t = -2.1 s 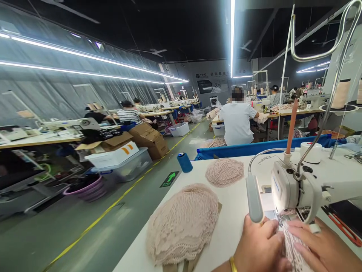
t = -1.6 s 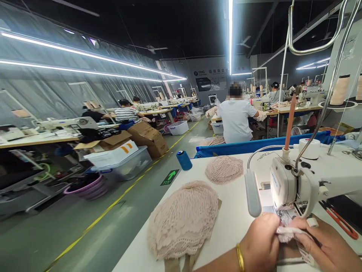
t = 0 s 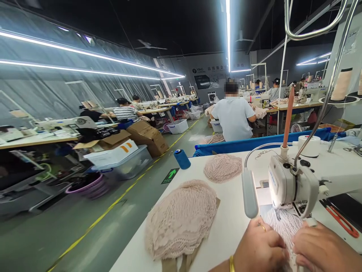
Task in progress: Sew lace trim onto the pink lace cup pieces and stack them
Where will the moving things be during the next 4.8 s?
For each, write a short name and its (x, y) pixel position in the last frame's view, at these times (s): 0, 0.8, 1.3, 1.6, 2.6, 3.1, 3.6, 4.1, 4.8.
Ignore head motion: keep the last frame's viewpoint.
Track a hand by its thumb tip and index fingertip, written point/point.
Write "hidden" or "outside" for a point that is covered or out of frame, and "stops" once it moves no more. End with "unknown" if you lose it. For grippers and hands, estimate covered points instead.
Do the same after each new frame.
pink lace cup piece: (286, 233) (284, 228) (286, 229) (285, 228) (283, 225) (283, 225) (279, 225) (282, 224) (283, 244)
left hand: (289, 263)/(285, 259) (279, 231)/(282, 233) (287, 231)/(280, 240) (287, 253)/(281, 250) (279, 240)/(280, 239) (279, 232)/(277, 235) (276, 226)/(275, 229) (282, 244)/(267, 221) (279, 247)/(277, 242)
right hand: (293, 254)/(300, 262) (297, 230)/(285, 227) (299, 228)/(282, 223) (291, 248)/(294, 253) (294, 238)/(285, 235) (293, 237)/(285, 231) (293, 235)/(283, 220) (298, 224)/(285, 211) (302, 242)/(284, 245)

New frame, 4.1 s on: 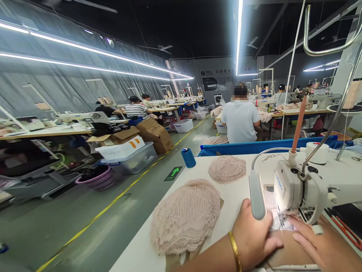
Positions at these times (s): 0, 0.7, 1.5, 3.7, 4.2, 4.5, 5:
pink lace cup piece: (285, 230) (286, 251) (287, 251) (303, 237) (287, 239) (291, 227) (295, 237)
orange thread snips: (348, 233) (348, 233) (348, 233) (348, 233) (348, 233) (348, 233) (330, 243)
left hand: (285, 250)/(271, 226) (282, 253)/(280, 248) (277, 235)/(280, 238) (288, 224)/(275, 228) (267, 209)/(269, 222) outside/(310, 262) (290, 244)/(285, 257)
right hand: (302, 231)/(289, 217) (305, 251)/(286, 252) (312, 242)/(290, 237) unknown

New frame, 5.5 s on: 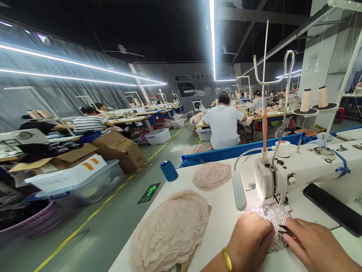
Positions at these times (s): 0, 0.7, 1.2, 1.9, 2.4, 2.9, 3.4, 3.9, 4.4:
pink lace cup piece: (275, 225) (277, 231) (277, 233) stops
orange thread snips: (288, 232) (304, 218) (313, 210) stops
left hand: (270, 229)/(268, 241) (259, 215)/(262, 218) (260, 214)/(262, 220) stops
right hand: (288, 233)/(287, 237) (281, 207)/(281, 210) (270, 208)/(271, 211) (268, 210)/(269, 209) stops

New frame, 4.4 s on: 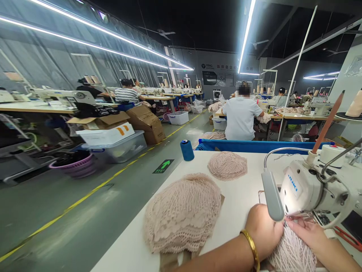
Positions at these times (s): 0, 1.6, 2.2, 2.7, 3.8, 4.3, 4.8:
pink lace cup piece: (292, 249) (299, 243) (291, 243) (290, 248) (298, 249) (295, 240) (294, 235)
left hand: (280, 221)/(279, 229) (281, 240)/(281, 238) (282, 265)/(276, 256) (283, 255)/(277, 246) outside/(281, 237) outside/(276, 249) (275, 242)/(270, 245)
right hand: (285, 219)/(287, 217) (309, 225)/(311, 228) (314, 248)/(297, 242) (311, 255)/(292, 252) (312, 235)/(291, 224) (305, 229)/(295, 223) (314, 234)/(309, 243)

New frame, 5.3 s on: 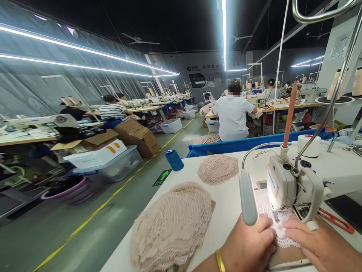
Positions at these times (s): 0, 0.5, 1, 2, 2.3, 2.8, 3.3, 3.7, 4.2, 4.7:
left hand: (273, 245)/(272, 243) (274, 244)/(274, 240) (275, 243)/(274, 232) (278, 256)/(272, 235) (279, 256)/(273, 235) (278, 256)/(272, 235) (278, 254)/(272, 234) (277, 248)/(278, 239) (275, 251)/(275, 242) (274, 246)/(275, 234)
right hand: (305, 238)/(283, 236) (305, 230)/(282, 226) (305, 227)/(284, 220) (305, 228)/(280, 217) (304, 228)/(281, 220) (305, 227)/(281, 216) (305, 228)/(282, 219) (304, 237)/(280, 232) (306, 239)/(280, 234) (304, 235)/(278, 225)

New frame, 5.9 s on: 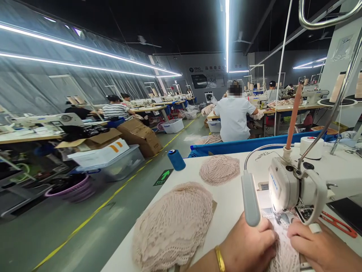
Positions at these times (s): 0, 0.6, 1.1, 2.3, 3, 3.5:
pink lace cup piece: (284, 246) (286, 244) (287, 244) (286, 237) (282, 231) (280, 230)
left hand: (274, 251)/(272, 247) (283, 257)/(275, 249) (279, 252)/(274, 241) (283, 258)/(281, 255) (279, 252)/(279, 252) (271, 233)/(273, 236)
right hand: (303, 241)/(298, 254) (309, 247)/(289, 247) (308, 236)/(287, 232) (305, 253)/(289, 258) (305, 246)/(285, 246) (304, 230)/(281, 222)

